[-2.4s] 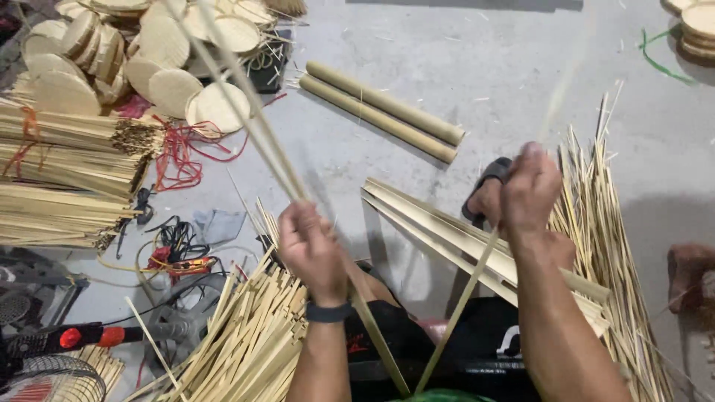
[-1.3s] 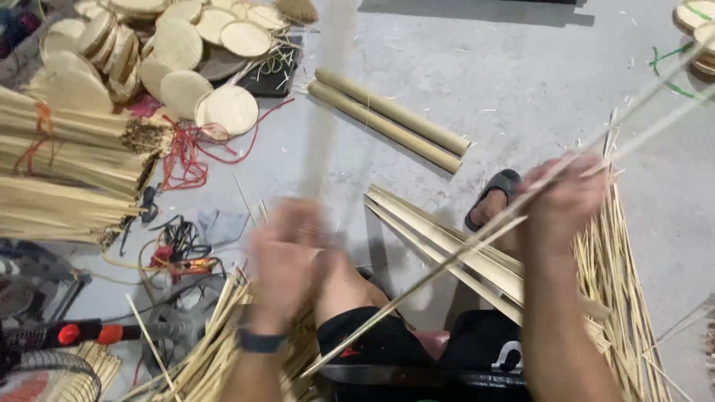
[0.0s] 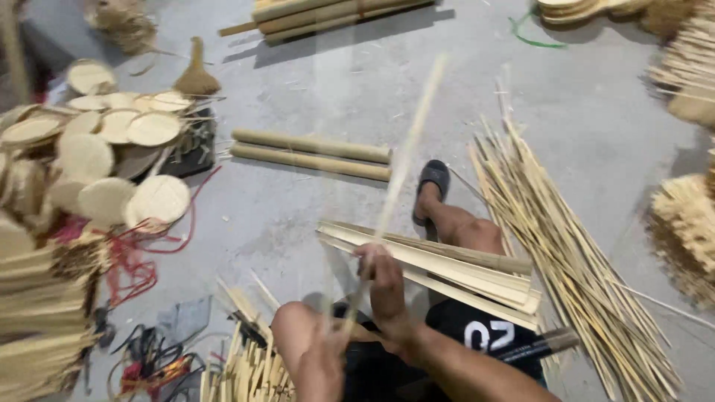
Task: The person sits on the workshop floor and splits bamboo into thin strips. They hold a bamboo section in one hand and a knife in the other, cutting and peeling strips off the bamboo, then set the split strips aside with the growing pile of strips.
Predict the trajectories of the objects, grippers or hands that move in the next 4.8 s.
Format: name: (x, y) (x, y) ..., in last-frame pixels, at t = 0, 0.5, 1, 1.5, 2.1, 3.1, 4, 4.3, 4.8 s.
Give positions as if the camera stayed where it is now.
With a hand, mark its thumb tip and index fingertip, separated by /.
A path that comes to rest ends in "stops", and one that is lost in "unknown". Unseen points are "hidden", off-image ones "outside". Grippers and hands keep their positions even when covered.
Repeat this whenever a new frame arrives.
bundle of split bamboo slats: (430, 268) (438, 277) (421, 278) (409, 287) (417, 244) (346, 233) (345, 235) (357, 242) (356, 238)
right hand: (386, 250)/(365, 251) (516, 306)/(530, 279) (505, 306)/(502, 274) (498, 324)/(496, 303) (460, 273)/(471, 210) (326, 223)/(316, 191) (350, 248)/(344, 208) (344, 244)/(331, 211) (341, 223)/(347, 185)

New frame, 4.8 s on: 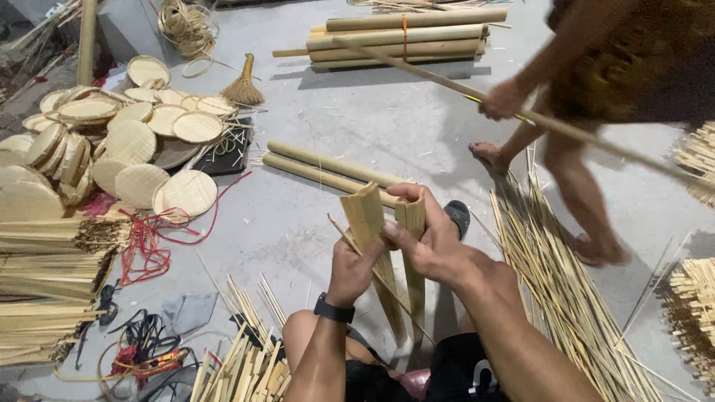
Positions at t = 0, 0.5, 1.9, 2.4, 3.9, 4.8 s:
bundle of split bamboo slats: (385, 251) (396, 250) (397, 255) (360, 222) (388, 231) (402, 238)
left hand: (383, 237)/(390, 228) (371, 235)/(380, 227) (285, 240)/(284, 233) (368, 255)/(371, 254) (383, 246)/(386, 226) (412, 298)/(406, 286)
right hand: (385, 229)/(393, 196) (365, 224)/(378, 201) (474, 183)/(468, 185) (365, 196)/(368, 190) (387, 230)/(390, 223) (387, 240)/(391, 226)

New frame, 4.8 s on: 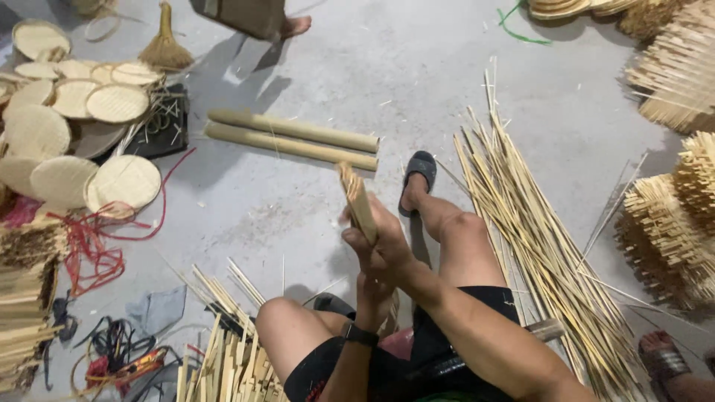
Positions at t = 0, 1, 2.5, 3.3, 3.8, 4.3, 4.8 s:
bundle of split bamboo slats: (363, 214) (330, 230) (366, 221) (364, 248) (363, 239) (338, 221) (316, 205)
left hand: (382, 268)/(375, 256) (378, 271)/(370, 259) (114, 330)/(160, 312) (47, 391)/(90, 387) (12, 332)/(77, 339) unknown
right hand: (344, 235)/(347, 215) (318, 220)/(333, 204) (513, 128)/(479, 132) (587, 130)/(549, 135) (605, 78)/(568, 98) unknown

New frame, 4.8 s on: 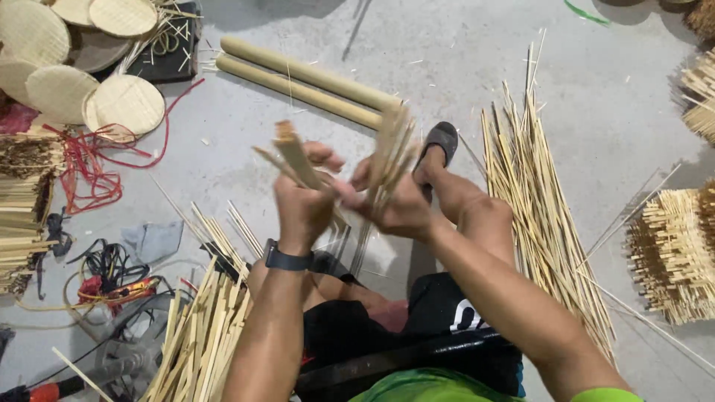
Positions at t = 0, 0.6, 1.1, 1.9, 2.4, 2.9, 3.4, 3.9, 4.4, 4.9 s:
bundle of split bamboo slats: (341, 179) (274, 108) (216, 240) hidden hidden hidden hidden hidden hidden hidden
long dark knife: (413, 356) (413, 356) (447, 372) (436, 224) (433, 219) (431, 215) (458, 238) (430, 265) (395, 275) (393, 299)
hollow bamboo section: (304, 95) (304, 95) (304, 95) (304, 95) (300, 84) (286, 67) (305, 123) (292, 158) (301, 172) (295, 161)
left hand: (330, 159)/(322, 156) (309, 148)/(248, 99) (238, 259)/(208, 272) (342, 187)/(341, 167) (382, 142)/(386, 132) (312, 70)/(301, 36) (297, 125)/(270, 40) (280, 152)/(253, 111) (277, 171)/(273, 143) (269, 156)/(269, 126)
right hand: (356, 197)/(362, 185) (336, 261)/(336, 220) (405, 387)/(402, 376) (439, 237)/(433, 244) unknown

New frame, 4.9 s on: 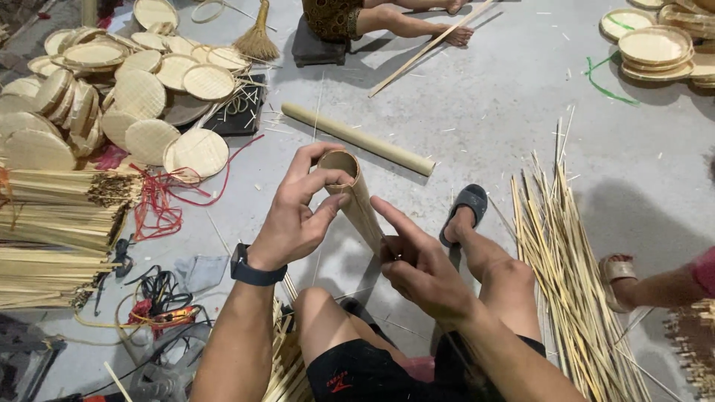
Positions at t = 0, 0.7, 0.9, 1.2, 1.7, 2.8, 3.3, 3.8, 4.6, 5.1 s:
long dark knife: (430, 307) (418, 315) (413, 309) (415, 310) (427, 310) (431, 279) (427, 306) (406, 308) (453, 305) (472, 309)
hollow bamboo section: (357, 207) (356, 217) (356, 220) (367, 214) (349, 208) (360, 210) (358, 208) (336, 219) (304, 220) (305, 213)
flat bamboo slat: hidden hidden hidden hidden hidden hidden hidden hidden (475, 214) (534, 199)
left hand: (343, 202)/(349, 182) (342, 200)/(327, 191) (342, 197)/(328, 188) (356, 206)/(338, 200) (346, 197)/(327, 195) (363, 192)/(359, 172) (350, 195)/(365, 167) (324, 205)/(332, 188) (276, 202)/(269, 180) (283, 196)/(273, 180)
right hand: (389, 274)/(374, 201) (376, 268)/(372, 220) (382, 275)/(381, 247) (376, 264)/(375, 255) (395, 278)/(391, 260) (406, 277)/(395, 207) (380, 259)/(375, 206) (374, 276)/(373, 243) (430, 270)/(423, 251) (439, 267)/(441, 270)

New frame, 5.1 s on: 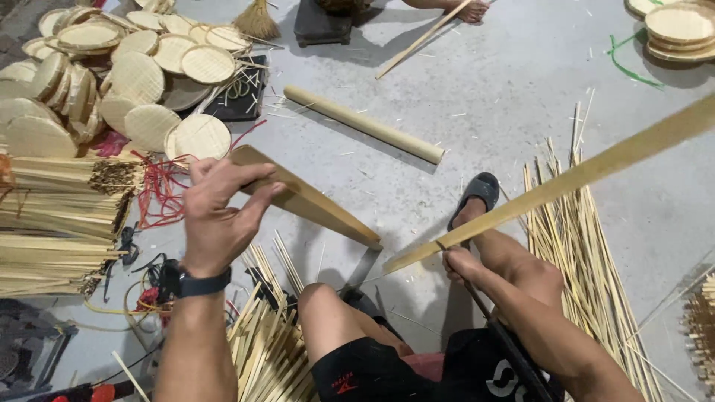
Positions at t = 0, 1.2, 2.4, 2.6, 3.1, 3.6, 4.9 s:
long dark knife: (478, 301) (441, 349) (435, 324) (431, 333) (443, 336) (573, 330) (564, 397)
hollow bamboo section: (307, 201) (353, 206) (354, 204) (346, 211) (281, 176) (229, 148) (383, 177)
flat bamboo slat: (547, 190) (478, 199) stops
left hand: (281, 187)/(269, 170) (354, 221)/(338, 195) (353, 226)/(339, 212) (362, 191)/(326, 194) unknown
right hand: (445, 258)/(446, 261) (400, 246)/(370, 201) (382, 266)/(372, 228) (379, 266)/(370, 229) (397, 277)/(390, 251) (542, 231)/(548, 213) (388, 252)/(399, 229)

